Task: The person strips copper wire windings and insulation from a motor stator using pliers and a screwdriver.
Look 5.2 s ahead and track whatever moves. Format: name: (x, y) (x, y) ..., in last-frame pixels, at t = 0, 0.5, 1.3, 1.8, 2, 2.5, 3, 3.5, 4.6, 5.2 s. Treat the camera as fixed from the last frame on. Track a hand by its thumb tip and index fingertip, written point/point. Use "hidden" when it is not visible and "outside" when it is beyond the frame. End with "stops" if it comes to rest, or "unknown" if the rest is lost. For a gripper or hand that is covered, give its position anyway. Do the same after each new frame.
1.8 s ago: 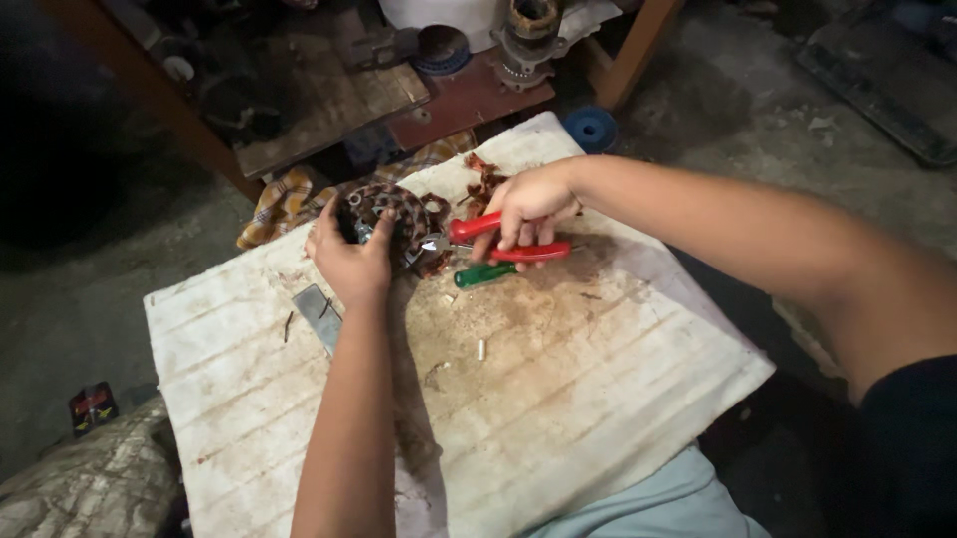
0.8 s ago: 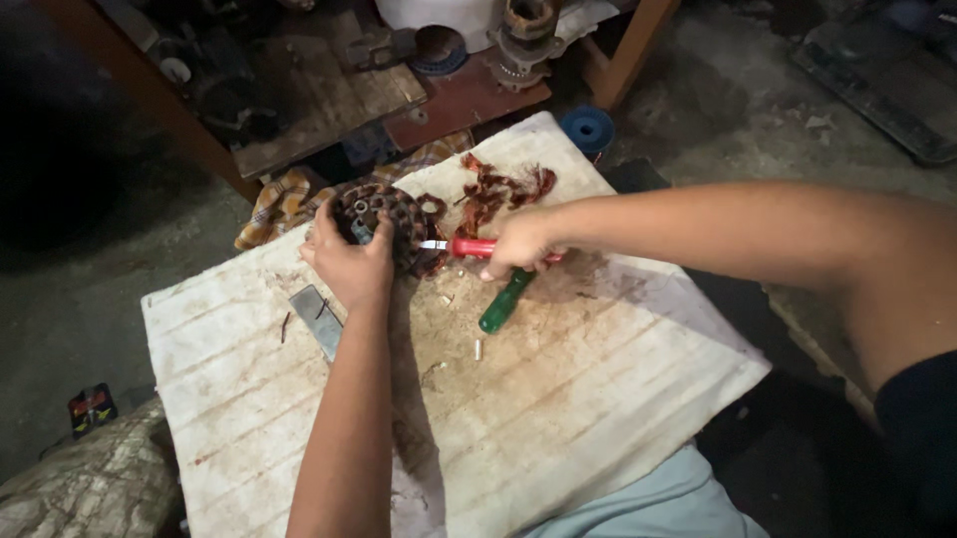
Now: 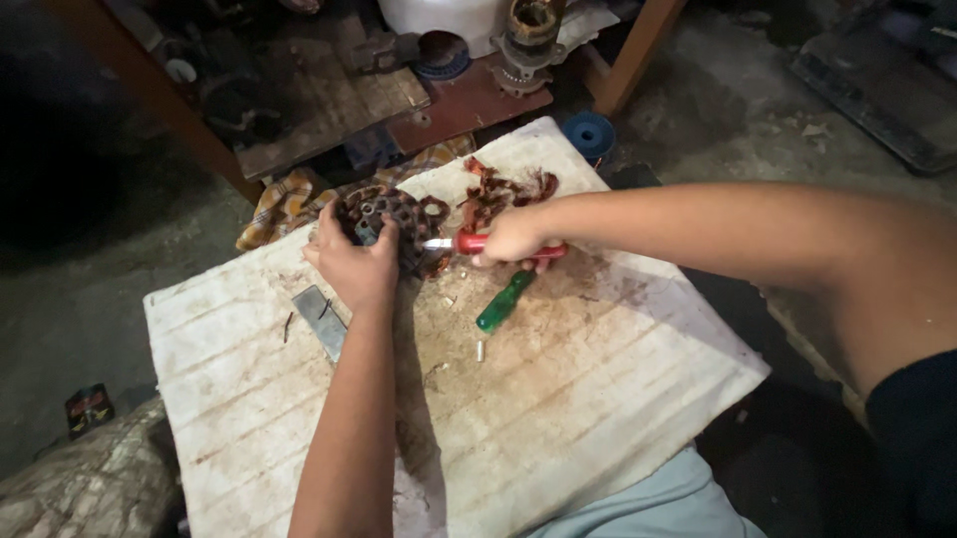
right hand: (478, 264)/(495, 268) (492, 284)/(510, 255) (510, 255)/(492, 266) (495, 262)/(499, 262) (488, 252)/(493, 261) (506, 252)/(502, 243) (473, 265)/(511, 244) (473, 269)/(520, 252) (473, 267)/(513, 252) (512, 244)/(495, 241)

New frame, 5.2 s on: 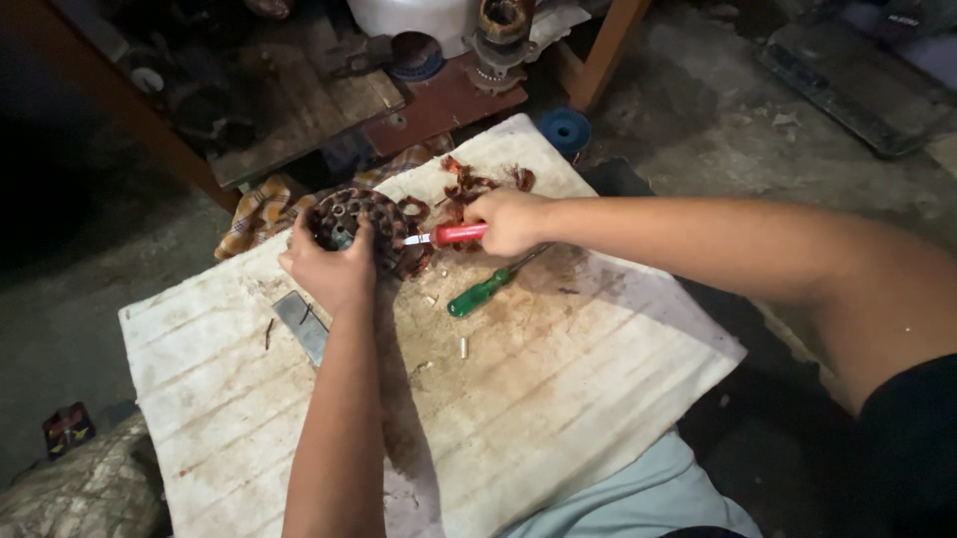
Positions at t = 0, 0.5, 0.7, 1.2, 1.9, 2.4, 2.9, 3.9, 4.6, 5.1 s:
red-handled pliers: (461, 235) (454, 229) (442, 233) (451, 232) (458, 238) (455, 233) (443, 232) (457, 241) (456, 248) (455, 248)
right hand: (492, 240)/(475, 237) (495, 245)/(473, 260) (483, 241)/(484, 245) (465, 255)/(482, 245) (480, 264)/(479, 236) (484, 244)/(469, 250) (468, 241)/(469, 221) (473, 269)/(484, 248) (480, 270)/(483, 250) (461, 269)/(477, 241)

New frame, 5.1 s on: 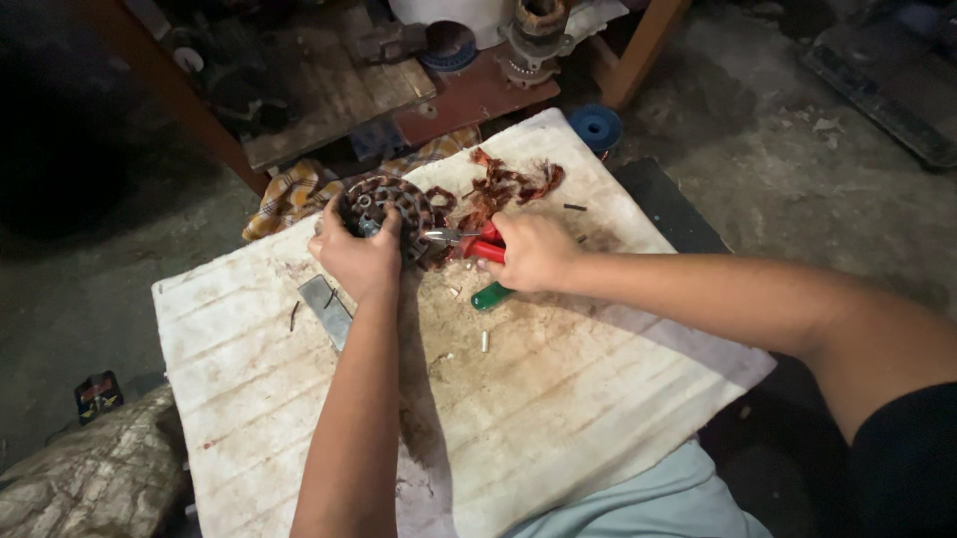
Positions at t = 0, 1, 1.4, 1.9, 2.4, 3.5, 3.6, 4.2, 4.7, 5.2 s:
red-handled pliers: (481, 242) (482, 243) (490, 220) (491, 228) (482, 233) (486, 239) (485, 238) (493, 217) (481, 223) (469, 225)
left hand: (392, 213)/(343, 196) (394, 215)/(347, 194) (394, 213)/(347, 196) (401, 209)/(364, 208) (406, 212)/(375, 210) (397, 213)/(373, 219) (395, 214)/(368, 209) (392, 208)/(366, 209) (396, 208)/(370, 217) (401, 212)/(373, 217)
right hand: (486, 264)/(503, 236) (492, 267)/(507, 242) (511, 246)/(495, 222) (531, 254)/(500, 261) (518, 252)/(499, 260) (490, 277)/(514, 243) (499, 271)/(512, 241) (520, 233)/(504, 237) (513, 232)/(501, 242) (486, 240)/(497, 217)

